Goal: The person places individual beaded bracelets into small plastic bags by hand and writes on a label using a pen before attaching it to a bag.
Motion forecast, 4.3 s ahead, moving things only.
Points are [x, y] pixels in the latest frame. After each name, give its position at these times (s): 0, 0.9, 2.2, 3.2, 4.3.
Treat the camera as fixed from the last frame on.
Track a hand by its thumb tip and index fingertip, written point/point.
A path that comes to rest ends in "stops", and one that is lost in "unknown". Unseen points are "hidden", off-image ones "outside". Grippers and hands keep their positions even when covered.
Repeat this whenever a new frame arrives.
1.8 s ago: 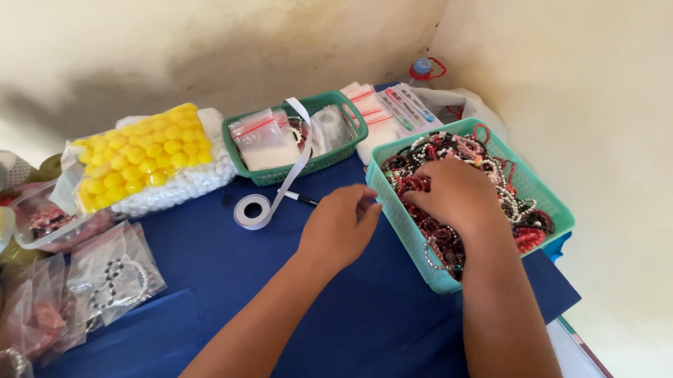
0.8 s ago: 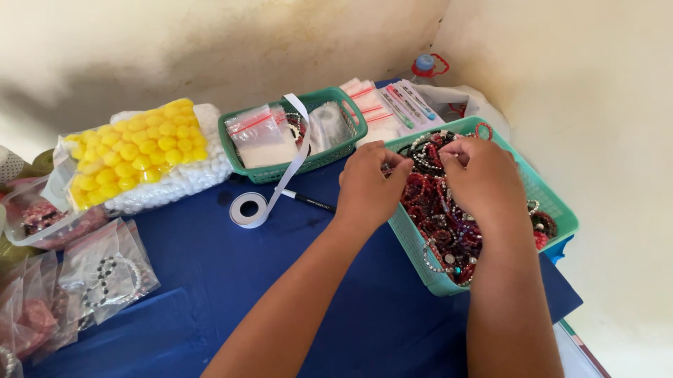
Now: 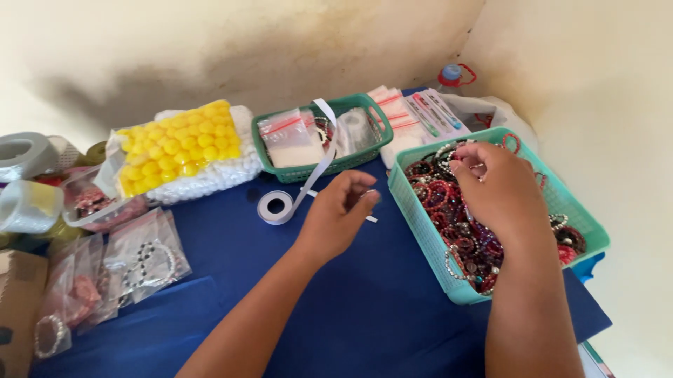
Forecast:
silver beaded bracelet with green charm: [474, 168] [280, 262] [271, 260] [271, 260] [286, 241]
small clear zip bag: hidden hidden [265, 120] [243, 248] [218, 251]
left hand: [376, 197]/[372, 186] [260, 273]/[251, 253] [256, 253]/[239, 220] [250, 264]/[251, 263] [237, 263]/[237, 253]
right hand: [453, 166]/[460, 157] [287, 270]/[290, 249] [278, 121]/[281, 117] [274, 256]/[266, 251] [293, 248]/[296, 238]

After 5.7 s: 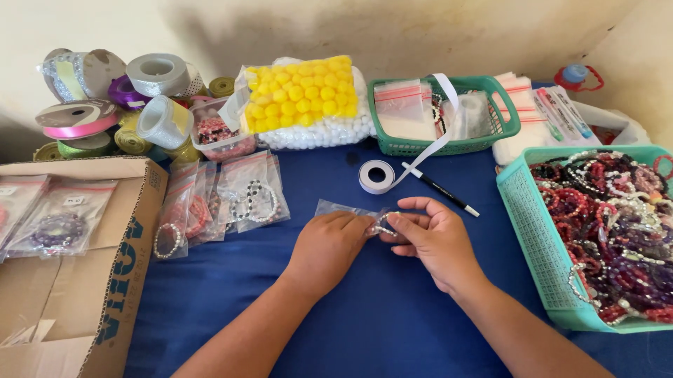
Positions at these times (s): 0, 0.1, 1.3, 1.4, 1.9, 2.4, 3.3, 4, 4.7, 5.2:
silver beaded bracelet with green charm: [387, 224] [386, 227] [372, 228] [371, 229] [368, 228] [368, 229] [368, 230] [359, 268] [371, 279] [377, 288]
small clear zip bag: [345, 216] [347, 217] [339, 211] [339, 212] [336, 211] [332, 213] [360, 228] [365, 242] [374, 255] [379, 267]
left hand: [369, 234]/[365, 228] [372, 238]/[367, 233] [373, 238]/[370, 224] [374, 237]/[371, 223] [375, 239]/[374, 221] [371, 235]/[380, 210] [363, 227]/[366, 191] [363, 222]/[366, 218] [361, 221]/[364, 223] [370, 230]/[373, 233]
right hand: [395, 217]/[397, 205] [392, 218]/[393, 211] [385, 232]/[379, 218] [384, 235]/[377, 218] [383, 232]/[381, 222] [375, 251]/[372, 228] [379, 243]/[380, 224] [393, 220]/[391, 201] [394, 223]/[386, 209] [382, 235]/[375, 233]

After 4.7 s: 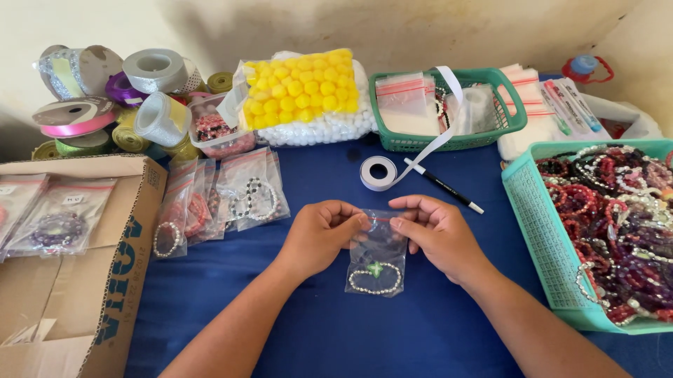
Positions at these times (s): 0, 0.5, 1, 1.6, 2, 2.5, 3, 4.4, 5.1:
small clear zip bag: [377, 253] [382, 266] [375, 258] [370, 254] [382, 253] stops
left hand: [364, 219]/[367, 221] [373, 228]/[376, 231] [362, 221]/[364, 225] [353, 219]/[354, 222] [371, 239]/[368, 205] [393, 254]/[363, 202] [373, 222]/[347, 176] [382, 193]/[377, 181] [380, 188]/[377, 177]
right hand: [397, 221]/[390, 206] [385, 233]/[378, 231] [390, 228]/[385, 228] [396, 223]/[392, 222] [412, 204]/[412, 194] [397, 215]/[399, 188] [403, 194]/[396, 167] [404, 192]/[402, 162] [406, 195]/[401, 188]

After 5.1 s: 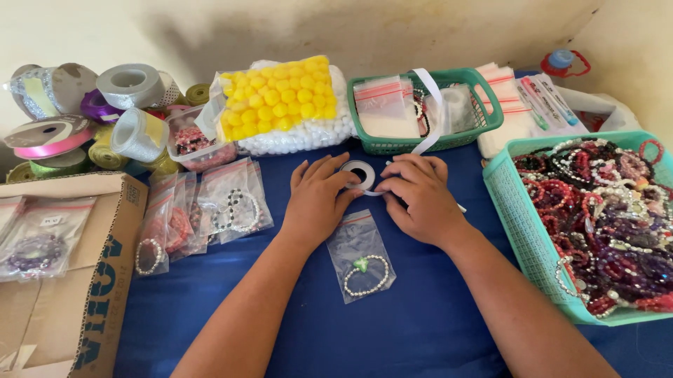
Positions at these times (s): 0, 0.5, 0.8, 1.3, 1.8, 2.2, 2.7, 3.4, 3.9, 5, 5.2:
left hand: [359, 193]/[357, 182] [358, 196]/[352, 183] [358, 197]/[352, 184] [364, 200]/[355, 180] [357, 192]/[361, 186] stops
right hand: [386, 199]/[381, 192] [406, 179]/[401, 171] [411, 171]/[412, 150] [406, 173]/[401, 144] [384, 196]/[381, 188] [379, 201]/[378, 194] [374, 205]/[379, 201] [378, 204]/[377, 199] [371, 202]/[378, 196] [379, 196]/[384, 194] [379, 199]/[384, 196]

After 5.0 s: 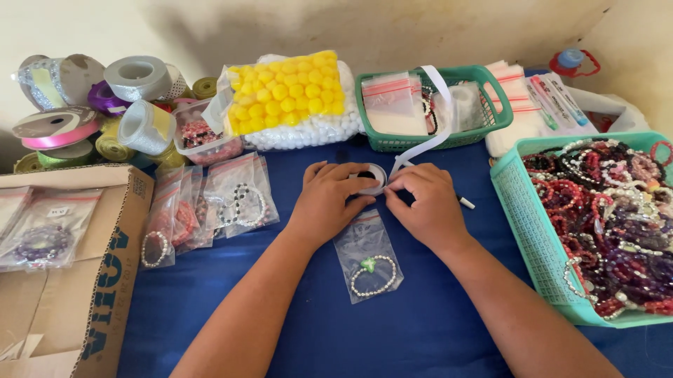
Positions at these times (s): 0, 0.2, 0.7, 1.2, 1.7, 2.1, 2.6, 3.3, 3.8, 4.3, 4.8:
small white label sticker: [386, 189] [386, 190] [387, 196] [361, 224] [354, 233] [357, 231] [357, 230] [361, 229] [355, 235] stops
black marker pen with white end: [434, 183] [434, 183] [434, 183] [434, 183] [434, 183] [434, 183] [434, 183] [434, 183] [431, 186] [423, 201] [381, 206]
white pen cap: [405, 162] [405, 162] [405, 162] [405, 162] [405, 162] [405, 162] [405, 162] [405, 162] [406, 171] [391, 193] [339, 220]
left hand: [371, 202]/[374, 184] [371, 201]/[372, 185] [369, 201]/[372, 184] [352, 194]/[333, 197] [352, 226]/[330, 214] [351, 235]/[330, 212] [351, 232]/[337, 217] [344, 249]/[363, 232] [347, 247]/[343, 242] [347, 226]/[346, 199] [343, 225]/[343, 214]
right hand: [387, 193]/[392, 191] [386, 195]/[392, 192] [394, 200]/[400, 196] [370, 222]/[374, 217] [361, 236]/[366, 231] [364, 218]/[377, 209] [387, 213]/[388, 209] [395, 211]/[392, 206] [430, 191]/[440, 185] [432, 206]/[437, 198] [401, 203]/[408, 188]

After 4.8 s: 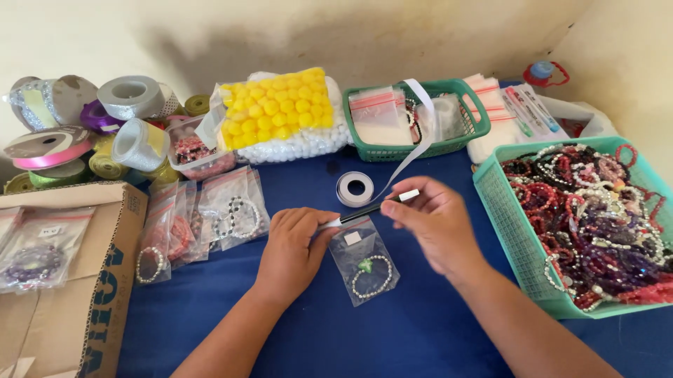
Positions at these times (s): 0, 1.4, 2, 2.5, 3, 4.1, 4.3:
black marker pen with white end: [370, 209] [390, 214] [405, 201] [384, 230] [378, 234] [385, 232] [384, 233]
white pen cap: [330, 224] [347, 235] [317, 214] stops
left hand: [334, 230]/[334, 219] [344, 243]/[342, 242] [317, 225]/[319, 228] [334, 238]/[322, 206] [332, 238]/[320, 206] stops
right hand: [389, 206]/[394, 191] [364, 226]/[359, 232] [378, 201]/[369, 201] [349, 240]/[347, 240] [344, 243]/[342, 241] [351, 240]/[351, 241] [350, 241]/[349, 242]

